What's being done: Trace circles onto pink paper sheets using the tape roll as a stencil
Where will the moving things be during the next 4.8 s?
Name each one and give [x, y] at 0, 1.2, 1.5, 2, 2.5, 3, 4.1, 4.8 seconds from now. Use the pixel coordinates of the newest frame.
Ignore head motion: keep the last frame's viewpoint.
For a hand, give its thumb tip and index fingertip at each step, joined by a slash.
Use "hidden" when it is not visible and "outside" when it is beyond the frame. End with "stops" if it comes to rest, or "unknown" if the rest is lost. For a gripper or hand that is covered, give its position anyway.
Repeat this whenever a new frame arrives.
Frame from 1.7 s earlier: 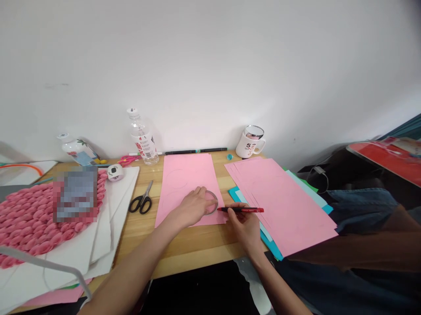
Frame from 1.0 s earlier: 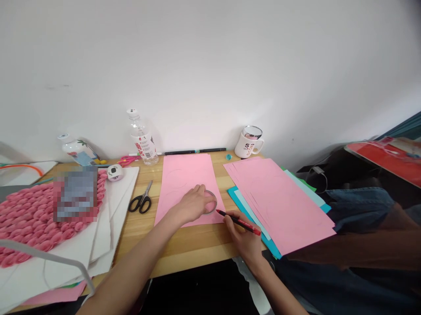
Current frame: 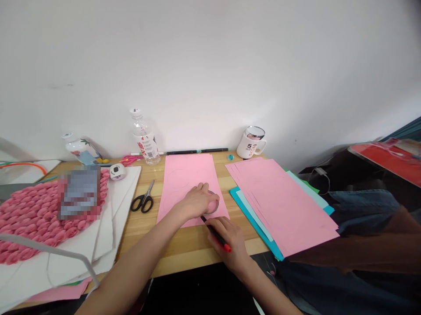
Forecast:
white tape roll: [209, 202] [209, 202] [209, 204] [203, 202] [203, 201] [204, 201] [208, 201] [183, 183]
red and black pen: [216, 234] [211, 236] [247, 208] [195, 173] [182, 192] [196, 174] [248, 183] [226, 215]
left hand: [207, 206]/[216, 204] [207, 209]/[216, 204] [210, 205]/[215, 205] [211, 215]/[217, 202] [217, 209]/[222, 202] [210, 219]/[216, 203] [200, 209]/[208, 210] [179, 181]/[183, 186]
right hand: [211, 230]/[204, 227] [209, 234]/[199, 224] [233, 206]/[232, 204] [193, 180]/[196, 179] [183, 201]/[190, 195] [194, 180]/[199, 179] [237, 182]/[239, 186] [215, 222]/[214, 212]

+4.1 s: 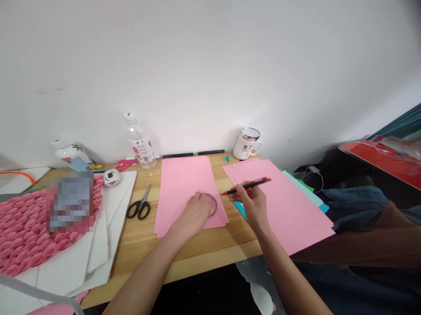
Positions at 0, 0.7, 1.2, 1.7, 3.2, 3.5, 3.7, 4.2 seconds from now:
white tape roll: [207, 205] [181, 188] [142, 184] [148, 189] [170, 191] [173, 201] [178, 200] [170, 180]
red and black pen: [246, 186] [225, 218] [222, 221] [216, 224] [340, 227] [322, 205] [263, 185] [190, 168]
pink paper sheet: [188, 192] [188, 192] [188, 192] [188, 193] [283, 193] [284, 202] stops
pink paper sheet: hidden hidden hidden hidden [193, 194] [197, 207] [198, 213] [197, 216]
left hand: [199, 213]/[207, 214] [177, 186]/[181, 191] [141, 175]/[147, 174] [146, 177]/[153, 178] [177, 200]/[181, 190] [180, 213]/[186, 200] [177, 216]/[190, 200] [173, 190]/[179, 184]
right hand: [235, 184]/[237, 189] [215, 226]/[213, 216] [222, 221]/[210, 220] [225, 226]/[213, 230] [327, 221]/[326, 219] [313, 203]/[308, 202] [260, 189]/[254, 185] [185, 171]/[183, 170]

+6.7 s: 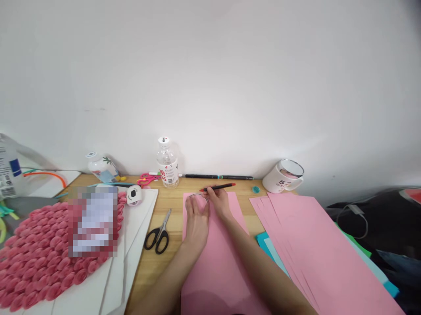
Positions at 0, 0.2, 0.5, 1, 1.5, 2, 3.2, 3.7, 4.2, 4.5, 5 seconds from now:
red and black pen: [218, 187] [207, 181] [200, 179] [201, 178] [221, 187] [228, 204] [214, 233] [207, 239] [224, 229] [208, 240] [199, 238]
left hand: [201, 214]/[208, 202] [201, 214]/[208, 202] [199, 211]/[203, 208] [201, 211]/[204, 206] [201, 209]/[206, 206] [204, 208]/[204, 209] [204, 210]/[203, 214] unknown
right hand: [209, 186]/[208, 188] [200, 183]/[204, 180] [195, 185]/[196, 179] [197, 185]/[197, 179] [212, 191]/[215, 189] [218, 203]/[217, 206] [204, 228]/[202, 226] [198, 234]/[191, 227] [216, 227]/[208, 223] [204, 239]/[196, 228] [202, 243]/[188, 223]

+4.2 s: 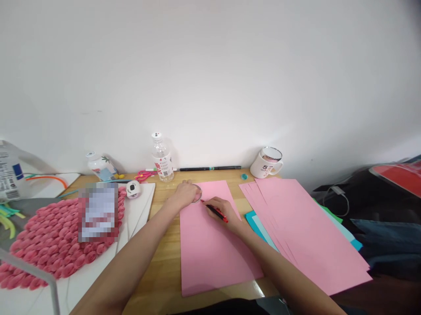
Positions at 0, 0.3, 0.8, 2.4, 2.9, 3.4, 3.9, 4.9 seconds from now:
white tape roll: [193, 192] [194, 193] [195, 193] hidden hidden [190, 193] [192, 193] [214, 191]
red and black pen: [215, 211] [202, 222] [194, 222] [169, 191] [169, 177] [181, 172] [224, 202] [230, 216]
right hand: [209, 210]/[201, 207] [199, 221]/[191, 213] [198, 227]/[184, 210] [175, 196]/[175, 195] [176, 184]/[174, 182] [187, 177]/[185, 176] [221, 200]/[218, 196] [223, 218]/[224, 206]

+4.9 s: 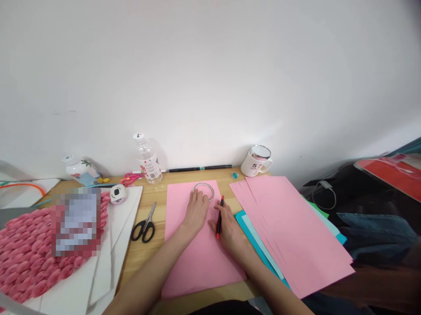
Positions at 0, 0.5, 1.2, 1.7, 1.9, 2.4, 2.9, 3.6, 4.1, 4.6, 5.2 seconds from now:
red and black pen: [220, 218] [227, 207] [213, 173] [210, 171] [216, 170] [229, 177] [230, 183] [228, 209] [218, 217] [224, 212] [217, 219]
left hand: [202, 206]/[207, 204] [203, 202]/[208, 200] [208, 198]/[215, 189] [208, 197]/[215, 190] [208, 197]/[215, 191] [207, 196]/[214, 193] [212, 194]/[212, 195] [211, 195]/[211, 197] [209, 195]/[210, 196] [209, 194]/[211, 196] [211, 195]/[213, 193]
right hand: [213, 221]/[214, 208] [224, 206]/[221, 195] [210, 171]/[212, 170] [207, 171]/[207, 169] [212, 171]/[213, 169] [224, 176]/[227, 178] [225, 182]/[224, 187] [221, 206]/[221, 208] [214, 214]/[209, 211] [218, 211]/[214, 208] [215, 220]/[208, 212]

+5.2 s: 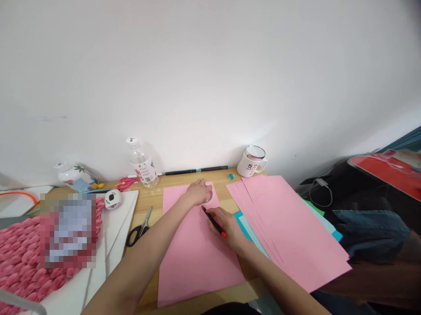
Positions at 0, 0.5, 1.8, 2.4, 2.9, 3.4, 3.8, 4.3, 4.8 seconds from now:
red and black pen: [214, 221] [206, 221] [223, 211] [193, 176] [184, 184] [183, 182] [193, 170] [210, 169] [230, 185]
left hand: [207, 197]/[210, 195] [206, 199]/[209, 194] [206, 196]/[209, 195] [207, 198]/[210, 192] [206, 200]/[210, 192] [209, 203]/[214, 194] [205, 206]/[211, 194] [205, 199]/[210, 194] [202, 197]/[207, 197]
right hand: [212, 222]/[205, 214] [209, 223]/[196, 215] [218, 211]/[212, 207] [189, 183]/[190, 180] [186, 193]/[186, 187] [184, 189]/[184, 184] [192, 176]/[194, 171] [208, 173]/[212, 170] [222, 183]/[226, 185]

